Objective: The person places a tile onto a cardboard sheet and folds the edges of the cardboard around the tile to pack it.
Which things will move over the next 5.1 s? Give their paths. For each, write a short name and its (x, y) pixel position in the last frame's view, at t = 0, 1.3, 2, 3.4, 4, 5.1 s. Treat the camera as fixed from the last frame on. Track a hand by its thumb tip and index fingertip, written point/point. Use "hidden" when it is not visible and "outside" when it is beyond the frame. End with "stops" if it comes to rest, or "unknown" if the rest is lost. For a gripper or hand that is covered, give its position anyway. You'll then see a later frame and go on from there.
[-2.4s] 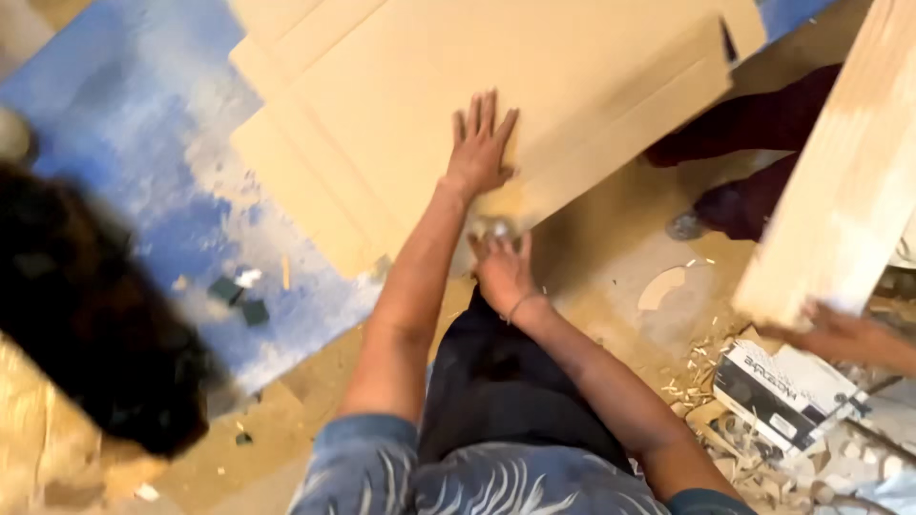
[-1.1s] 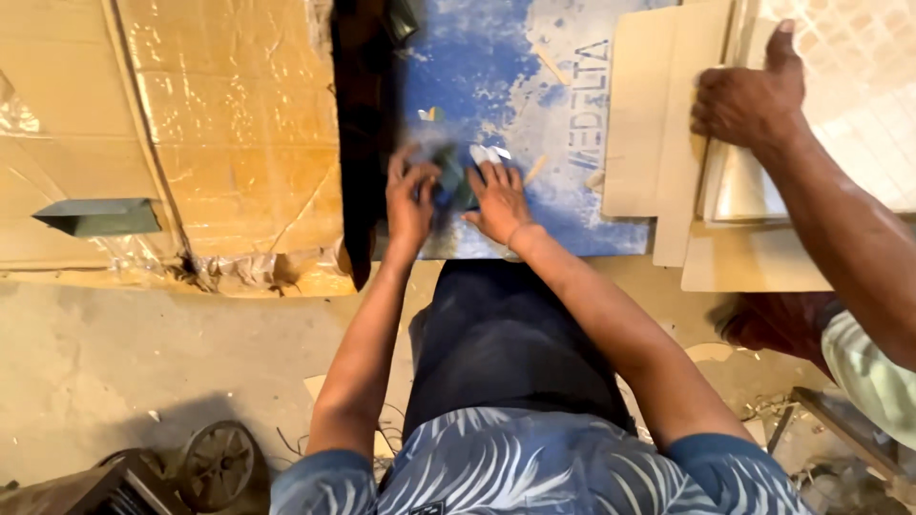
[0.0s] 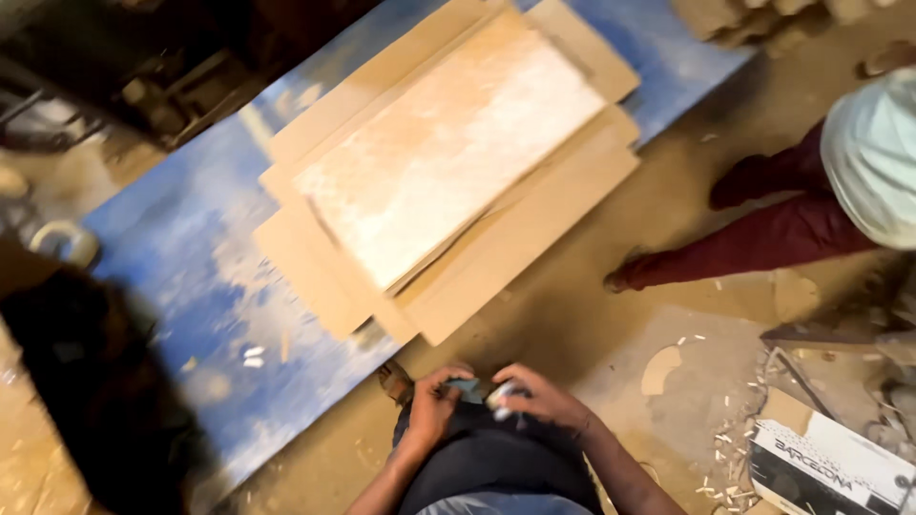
die-cut cardboard sheet: (451, 164) (493, 164) (497, 162) (500, 150) (488, 163) (499, 158)
stack of grid-backed tiles: (449, 149) (478, 171) (480, 172) (490, 154) (483, 162) (498, 155)
dark green corner protector: (461, 388) hidden (418, 335) (426, 302) (420, 298) hidden
dark green corner protector: (497, 396) (620, 112) (630, 124) (625, 105) (626, 108) hidden
left hand: (460, 393)/(469, 379) (391, 320)/(388, 320) (400, 339)/(392, 341) (423, 306)/(414, 318) (426, 307)/(416, 315) (475, 321)/(455, 270)
right hand: (502, 392)/(499, 380) (614, 140)/(614, 141) (626, 150)/(622, 148) (635, 117)/(638, 106) (631, 120)/(633, 116) (645, 135)/(620, 108)

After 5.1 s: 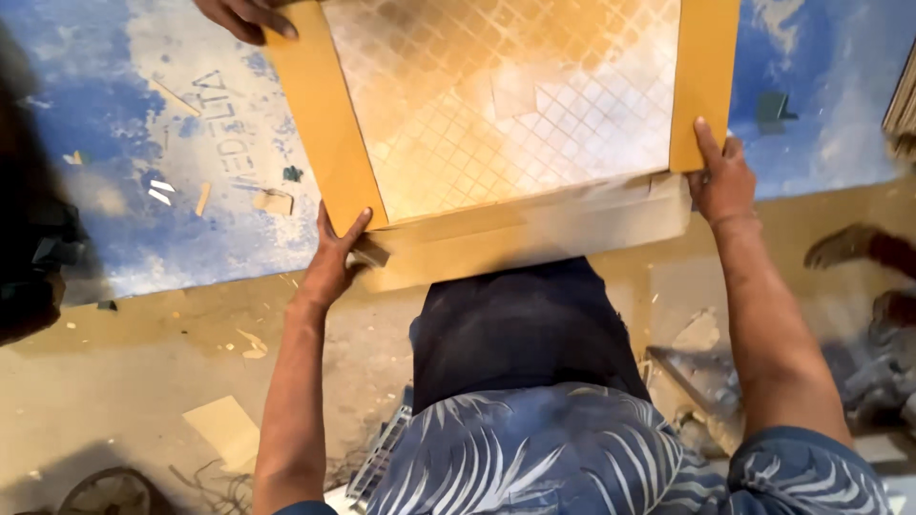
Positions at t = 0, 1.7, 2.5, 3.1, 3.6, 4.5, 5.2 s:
die-cut cardboard sheet: (508, 100) outside hidden hidden hidden hidden hidden
die-cut cardboard sheet: hidden hidden (576, 78) (474, 184) (276, 165) stops
stack of grid-backed tiles: (512, 89) outside hidden hidden hidden hidden hidden
left hand: (365, 270)/(370, 211) (418, 112)/(368, 74) (482, 235)/(495, 147) (482, 186)/(473, 139) (355, 277)/(345, 262) (273, 197)/(264, 180) (179, 150)/(155, 129)

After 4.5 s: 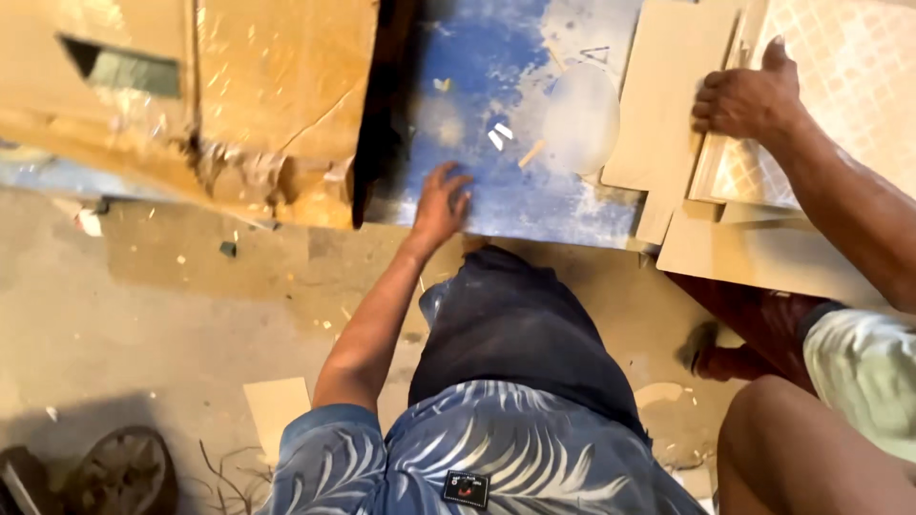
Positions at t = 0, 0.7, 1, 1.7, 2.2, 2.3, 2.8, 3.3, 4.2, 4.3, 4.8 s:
die-cut cardboard sheet: (787, 215) (787, 215) (787, 215) (787, 215) (787, 215) (787, 215) (787, 215) (787, 215) (833, 207) (833, 206) (876, 201)
stack of grid-backed tiles: (837, 100) (837, 100) (837, 100) (837, 100) (837, 100) (837, 100) (837, 100) (837, 100) (820, 189) (819, 191) (865, 179)
dark green corner protector: hidden hidden (400, 122) (551, 320) (545, 327) (553, 316) (670, 352) (737, 364) (825, 296) (826, 296) (865, 292)
dark green corner protector: hidden hidden hidden hidden (479, 140) (542, 249) (683, 324) (701, 285) (626, 218) (618, 210) (579, 175)
left hand: (466, 193)/(469, 176) (386, 119)/(378, 94) (394, 130)/(398, 114) (364, 62)/(352, 46) (465, 150)/(481, 109) (508, 236)/(554, 223) (686, 320)/(689, 299) (721, 271)/(712, 267) (584, 171)/(561, 184) (581, 169)/(563, 187) (589, 161)/(575, 160)
right hand: (772, 130)/(707, 75) (764, 410)/(791, 339) (607, 291)/(632, 255) (560, 315)/(559, 302) (553, 321)/(573, 299) (559, 309)/(582, 281) (677, 344)/(682, 335) (750, 359)/(752, 338) (832, 291)/(835, 289) (829, 291)/(831, 287) (880, 290)/(878, 285)

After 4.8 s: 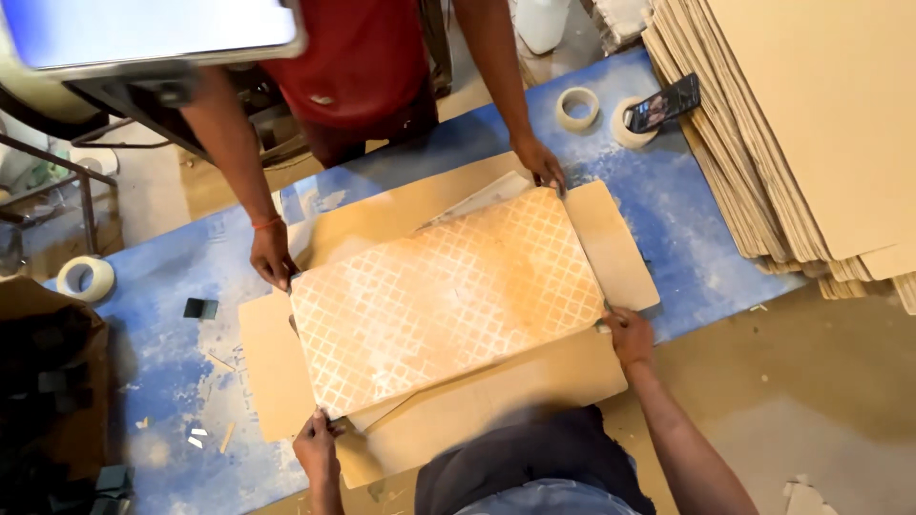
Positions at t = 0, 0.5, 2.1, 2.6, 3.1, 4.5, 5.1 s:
die-cut cardboard sheet: (449, 312) (451, 318) (440, 321) (461, 311) (424, 272) hidden hidden
die-cut cardboard sheet: (830, 122) (830, 122) (830, 122) (830, 122) (846, 51) (461, 271) (425, 274)
stack of grid-backed tiles: (448, 300) (448, 302) (435, 312) (458, 307) (424, 268) hidden hidden
left hand: (321, 410)/(324, 412) (332, 420)/(278, 449) unknown
right hand: (603, 315)/(611, 308) (612, 305)/(620, 300) (586, 337)/(579, 299) (611, 324)/(600, 311) (723, 78)/(785, 55) (499, 427)/(479, 397) (416, 447)/(421, 425)

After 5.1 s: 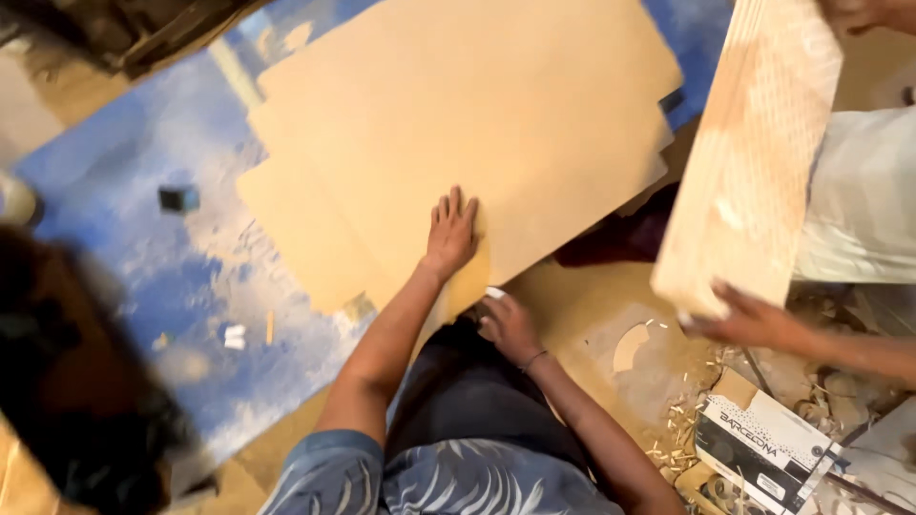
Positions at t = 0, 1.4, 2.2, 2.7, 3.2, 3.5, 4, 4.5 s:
die-cut cardboard sheet: (458, 136) (515, 71) stops
dark green corner protector: hidden hidden hidden (335, 325) (370, 366) (415, 362) (444, 240) (441, 196)
dark green corner protector: hidden hidden hidden (345, 293) (468, 357) (535, 364) (644, 304) (716, 112)
bunch of dark green corner protectors: hidden (245, 332) (236, 280) (213, 244) stops
left hand: (477, 234)/(473, 198) (273, 318)/(273, 314) (284, 289)/(267, 280) (343, 324)/(330, 319) (362, 366)/(376, 350) (418, 355)/(425, 355) (462, 233)/(452, 228) (435, 175)/(436, 183)
right hand: (484, 320)/(485, 298) (405, 329)/(394, 312) (354, 293)/(344, 271) (349, 306)/(341, 276) (485, 367)/(454, 340) (552, 386)/(526, 342) (635, 311)/(645, 291) (712, 97)/(707, 103)

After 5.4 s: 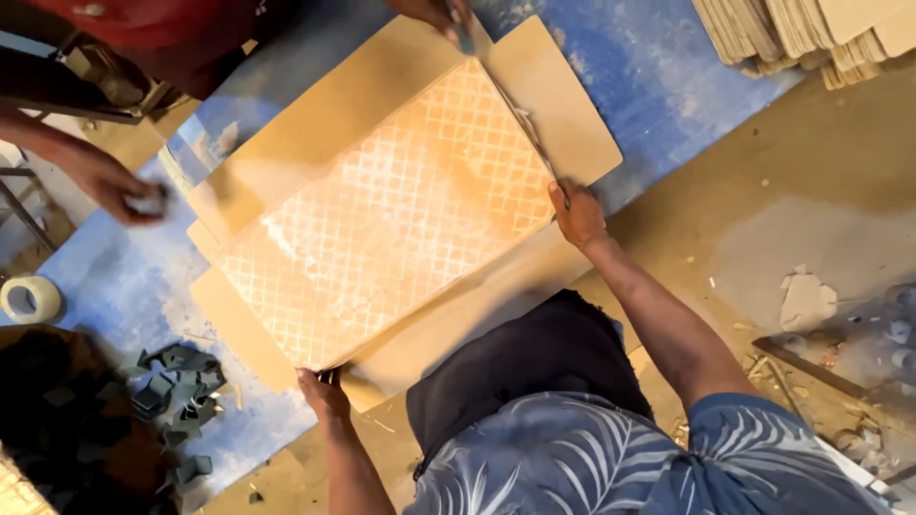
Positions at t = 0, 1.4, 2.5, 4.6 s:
die-cut cardboard sheet: (405, 215) (385, 212) (390, 207) (248, 99)
stack of grid-backed tiles: (394, 212) (373, 206) (383, 194) (216, 67)
dark green corner protector: (326, 375) (295, 362) hidden hidden
left hand: (297, 369)/(305, 355) (293, 351)/(303, 352) (350, 372)/(303, 329) (560, 170)/(570, 158)
right hand: (554, 185)/(556, 184) (539, 174)/(560, 172) (575, 201)/(559, 133) unknown

